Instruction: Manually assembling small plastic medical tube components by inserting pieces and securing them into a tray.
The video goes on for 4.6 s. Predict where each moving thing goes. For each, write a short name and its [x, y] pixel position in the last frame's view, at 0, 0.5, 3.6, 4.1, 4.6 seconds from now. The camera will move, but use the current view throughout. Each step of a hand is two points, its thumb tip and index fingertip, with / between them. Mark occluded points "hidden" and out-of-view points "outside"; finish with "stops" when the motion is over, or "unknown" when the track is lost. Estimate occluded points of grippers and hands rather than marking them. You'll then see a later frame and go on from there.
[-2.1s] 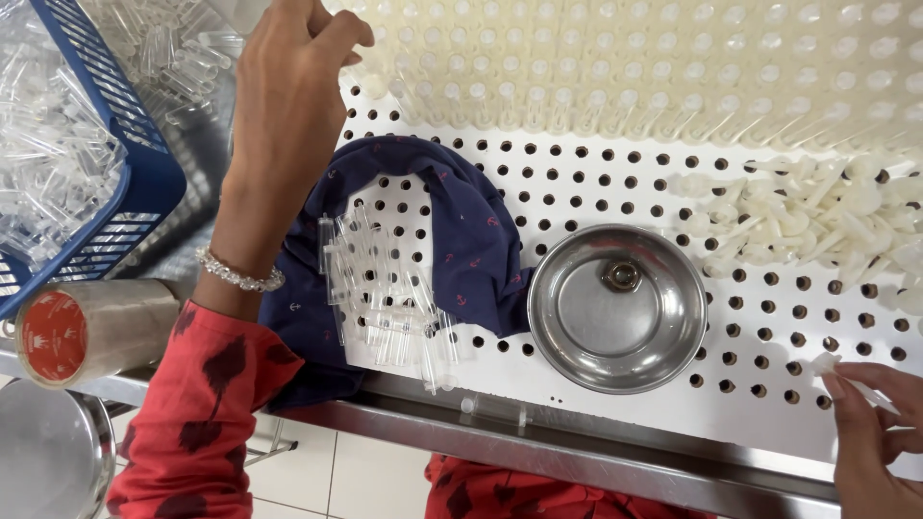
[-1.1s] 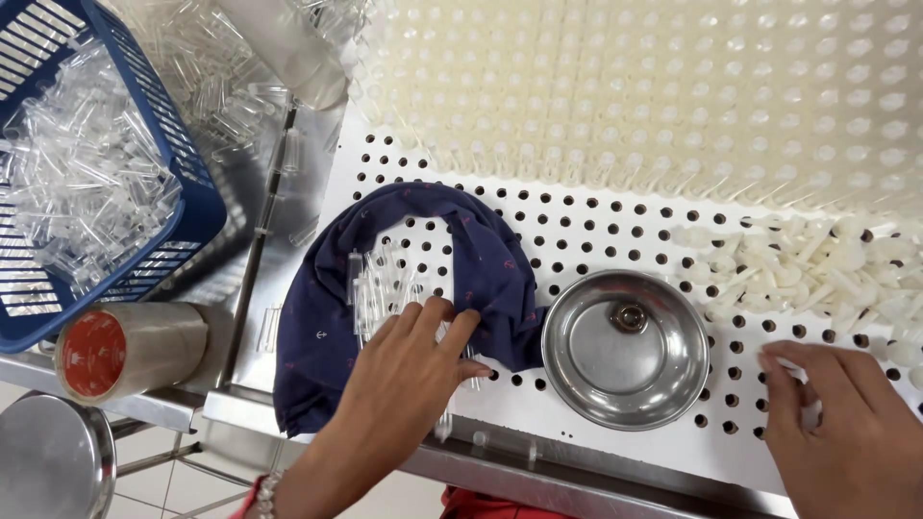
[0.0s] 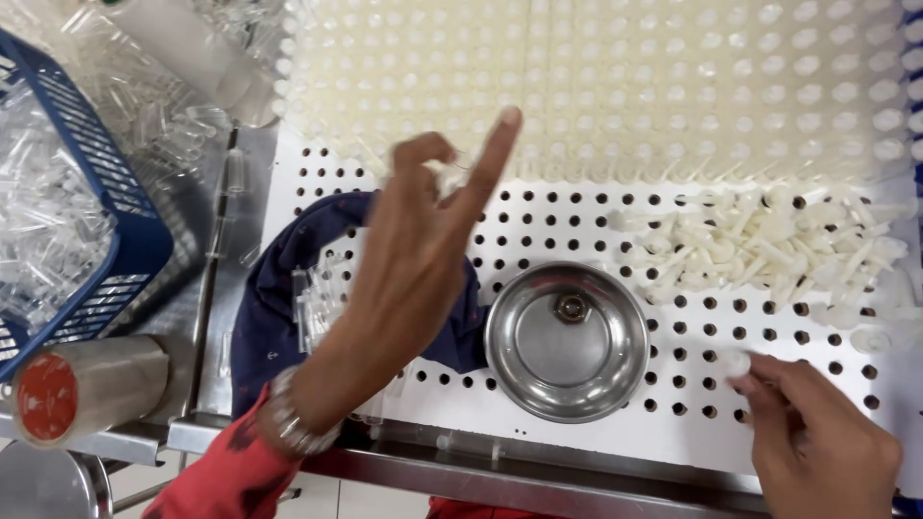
white plastic insert: [736, 365] [685, 457] hidden hidden hidden
clear plastic tube: [453, 173] [528, 251] hidden hidden hidden
left hand: [449, 214]/[509, 154] [512, 274]/[548, 256] [510, 485]/[518, 462] [276, 157]/[282, 144] [354, 277]/[328, 280]
right hand: [755, 382]/[752, 369] [689, 455]/[665, 458] unknown

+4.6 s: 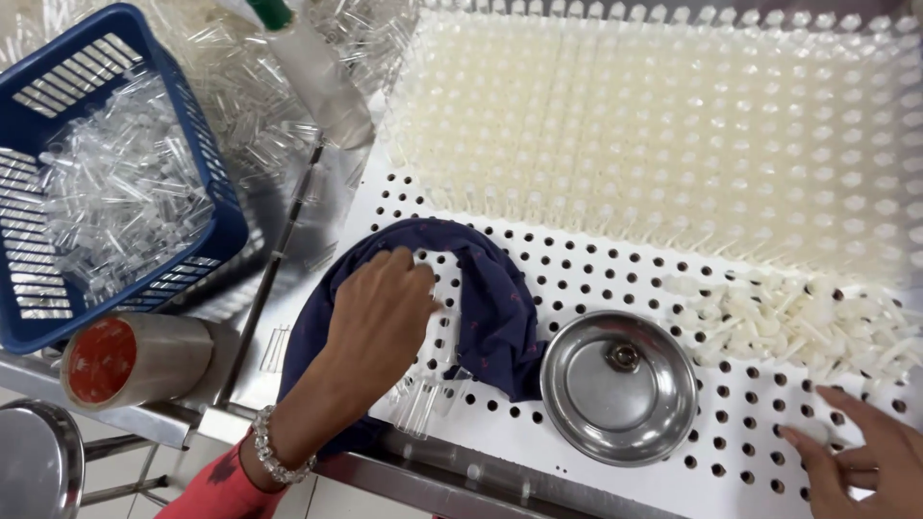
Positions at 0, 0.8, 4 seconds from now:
clear plastic tube: [431, 300] [542, 260] hidden
left hand: [442, 303]/[417, 302] [527, 282]/[558, 274] [480, 377]/[469, 350]
right hand: [804, 437]/[826, 408] [781, 446]/[811, 425] [745, 372]/[742, 342]

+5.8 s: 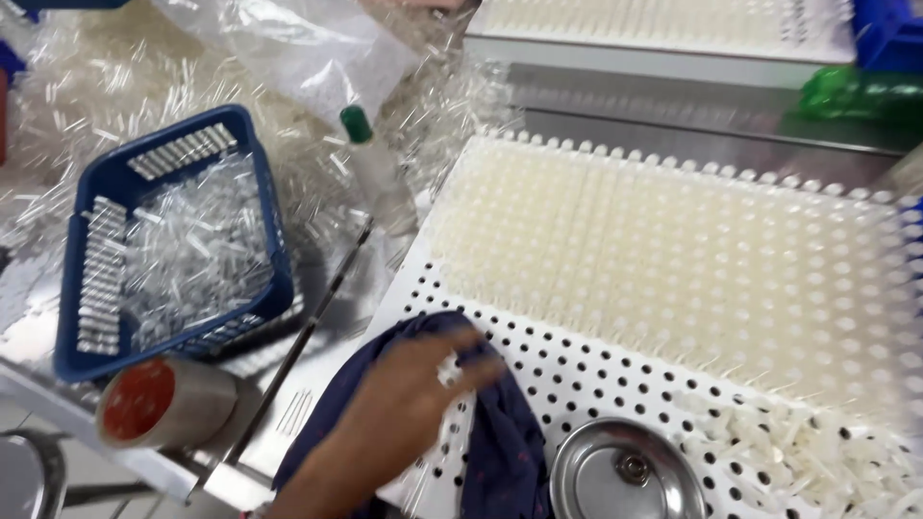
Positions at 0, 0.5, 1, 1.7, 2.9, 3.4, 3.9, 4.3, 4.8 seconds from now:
white plastic insert: hidden hidden outside outside [537, 418] [454, 269] hidden hidden hidden
clear plastic tube: hidden hidden [494, 380] [669, 504] [560, 438] [457, 277] hidden hidden hidden
clear plastic tube: hidden hidden hidden hidden hidden hidden [511, 356] [630, 423] outside
left hand: [440, 397]/[494, 373] [418, 426]/[432, 393] [502, 407]/[517, 384] outside/[695, 517] [537, 445]/[542, 425] [439, 272]/[461, 271] [495, 381]/[537, 366] [616, 456]/[656, 450] outside/[683, 513]

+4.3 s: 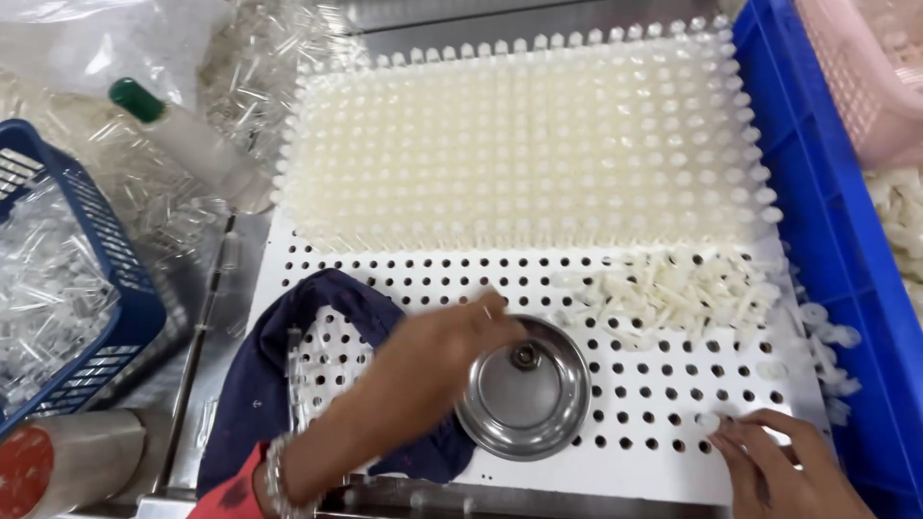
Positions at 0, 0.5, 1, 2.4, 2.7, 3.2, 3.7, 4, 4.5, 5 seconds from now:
white plastic insert: [710, 424] [624, 448] [589, 490] hidden hidden hidden hidden hidden hidden hidden
clear plastic tube: [490, 314] [546, 393] [571, 477] hidden hidden hidden hidden hidden hidden hidden
white plastic insert: hidden hidden hidden [674, 425] [661, 431] [649, 430] [587, 448] [561, 495] [220, 247] hidden
clear plastic tube: hidden hidden hidden hidden [400, 312] [561, 392] [549, 438] [545, 487] [248, 250] hidden
left hand: [486, 350]/[518, 331] [541, 400]/[553, 378] [563, 478]/[558, 476] [293, 339]/[318, 330] [413, 331]/[421, 305] [514, 409]/[566, 387] [539, 447]/[543, 427] [499, 470]/[518, 468] [254, 249]/[268, 239] [310, 303]/[275, 300]
right hand: [724, 440]/[734, 427] [625, 449]/[625, 432] [625, 487]/[604, 470] [662, 411]/[660, 398] [655, 436]/[666, 425] [653, 434]/[664, 423] [606, 455]/[600, 434] [585, 487]/[577, 491] unknown

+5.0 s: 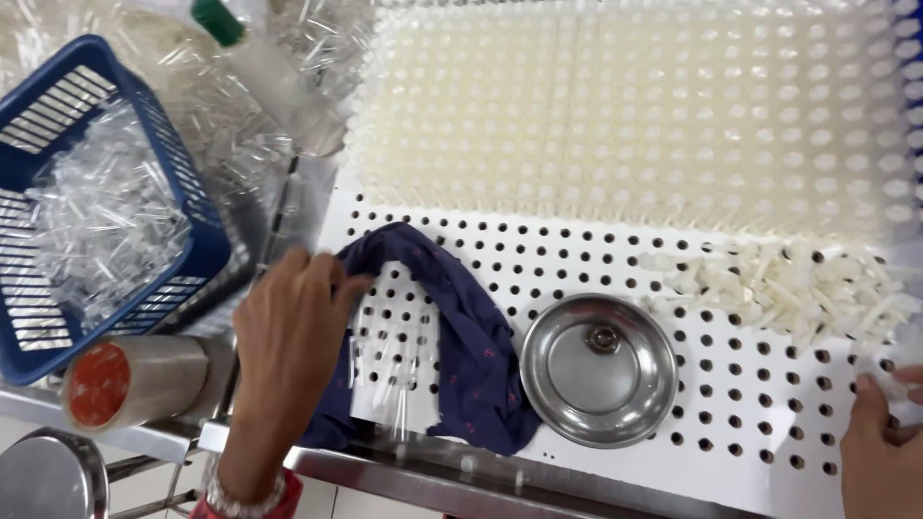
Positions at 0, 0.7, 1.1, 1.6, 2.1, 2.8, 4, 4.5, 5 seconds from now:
white plastic insert: [887, 386] [844, 413] [811, 387] [714, 459] [666, 434] [630, 509] [332, 194] hidden hidden
clear plastic tube: hidden hidden [361, 298] [523, 263] [631, 364] [598, 504] [345, 201] hidden hidden
clear plastic tube: hidden hidden hidden hidden hidden hidden hidden [395, 297] [484, 247]
left hand: [374, 267]/[339, 261] [365, 291]/[353, 282] [374, 304]/[353, 298] [509, 283]/[531, 268] [605, 373]/[643, 346] [583, 493]/[585, 498] [324, 190]/[337, 182] [397, 292]/[386, 291] [482, 263]/[490, 242]
right hand: [877, 382]/[914, 380] [821, 424]/[848, 391] [820, 407]/[819, 401] [716, 464]/[695, 459] [669, 449]/[663, 428] [648, 517]/[628, 512] unknown

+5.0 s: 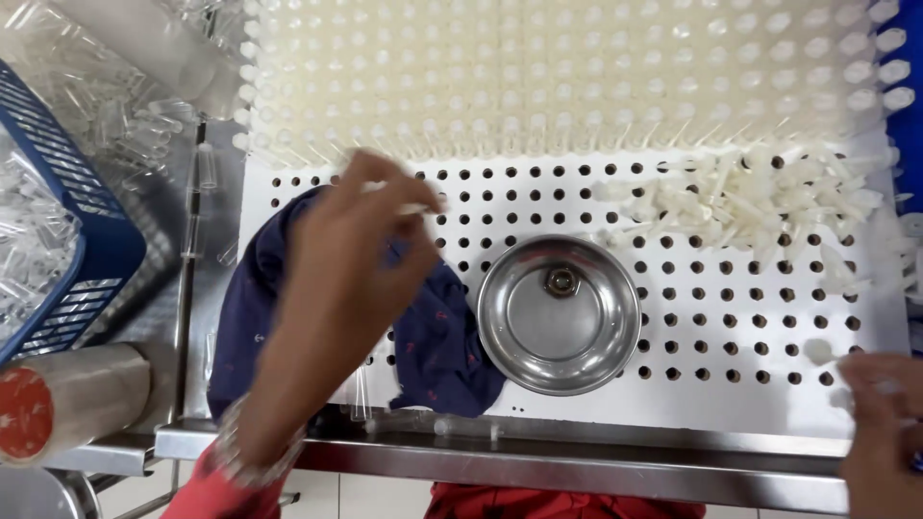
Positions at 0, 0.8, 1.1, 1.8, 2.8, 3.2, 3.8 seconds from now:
navy patterned cloth: [436, 310] [436, 310] [436, 310] [436, 310] [191, 305] outside [120, 381]
white plastic insert: hidden [690, 383] [641, 413] [281, 223] hidden hidden hidden
clear plastic tube: [411, 206] [583, 291] [610, 400] [315, 232] hidden hidden hidden
left hand: [413, 226]/[417, 200] [544, 318]/[604, 295] [596, 407]/[598, 389] [319, 246]/[315, 234] [66, 307]/[71, 268] outside [225, 320]/[227, 290]

